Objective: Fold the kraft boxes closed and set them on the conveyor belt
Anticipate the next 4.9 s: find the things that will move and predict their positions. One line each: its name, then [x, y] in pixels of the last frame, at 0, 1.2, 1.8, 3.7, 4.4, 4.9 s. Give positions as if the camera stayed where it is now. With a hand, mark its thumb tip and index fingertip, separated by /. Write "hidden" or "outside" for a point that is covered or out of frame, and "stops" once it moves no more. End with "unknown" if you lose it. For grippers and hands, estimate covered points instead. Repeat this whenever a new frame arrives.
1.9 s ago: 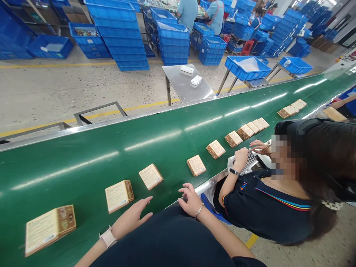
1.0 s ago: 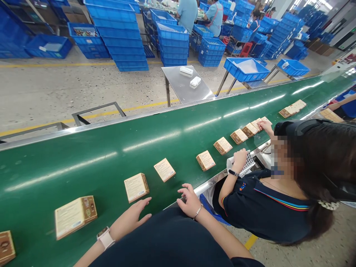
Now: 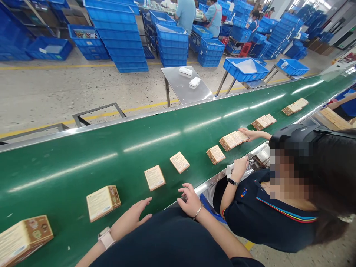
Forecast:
printed kraft box: [216, 154] [216, 154] [195, 154] [138, 181] [156, 174] [171, 159]
printed kraft box: [180, 162] [184, 173] [185, 162] [126, 186] [144, 179] [159, 166]
printed kraft box: [155, 177] [155, 177] [169, 159] [104, 193] [125, 186] [143, 171]
printed kraft box: [103, 202] [103, 202] [103, 202] [74, 204] [100, 195] [118, 183]
printed kraft box: [25, 239] [25, 239] [25, 239] outside outside outside
left hand: [150, 213]/[153, 200] [148, 219]/[152, 204] [173, 170]/[171, 150] [46, 209]/[30, 209] [128, 204]/[127, 171] [139, 189]/[137, 161]
right hand: [178, 201]/[177, 193] [187, 183]/[190, 173] [187, 162]/[200, 154] [145, 184]/[151, 169] [154, 189]/[147, 166] [164, 173]/[161, 154]

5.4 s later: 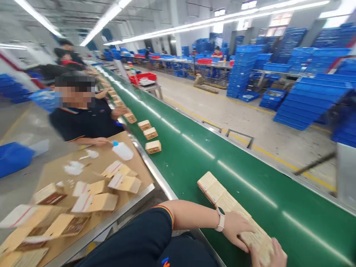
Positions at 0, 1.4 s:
printed kraft box: [255, 239] outside
printed kraft box: [240, 219] [267, 265]
printed kraft box: [227, 204] [250, 243]
left hand: [247, 249]/[255, 233] [235, 260]/[242, 256]

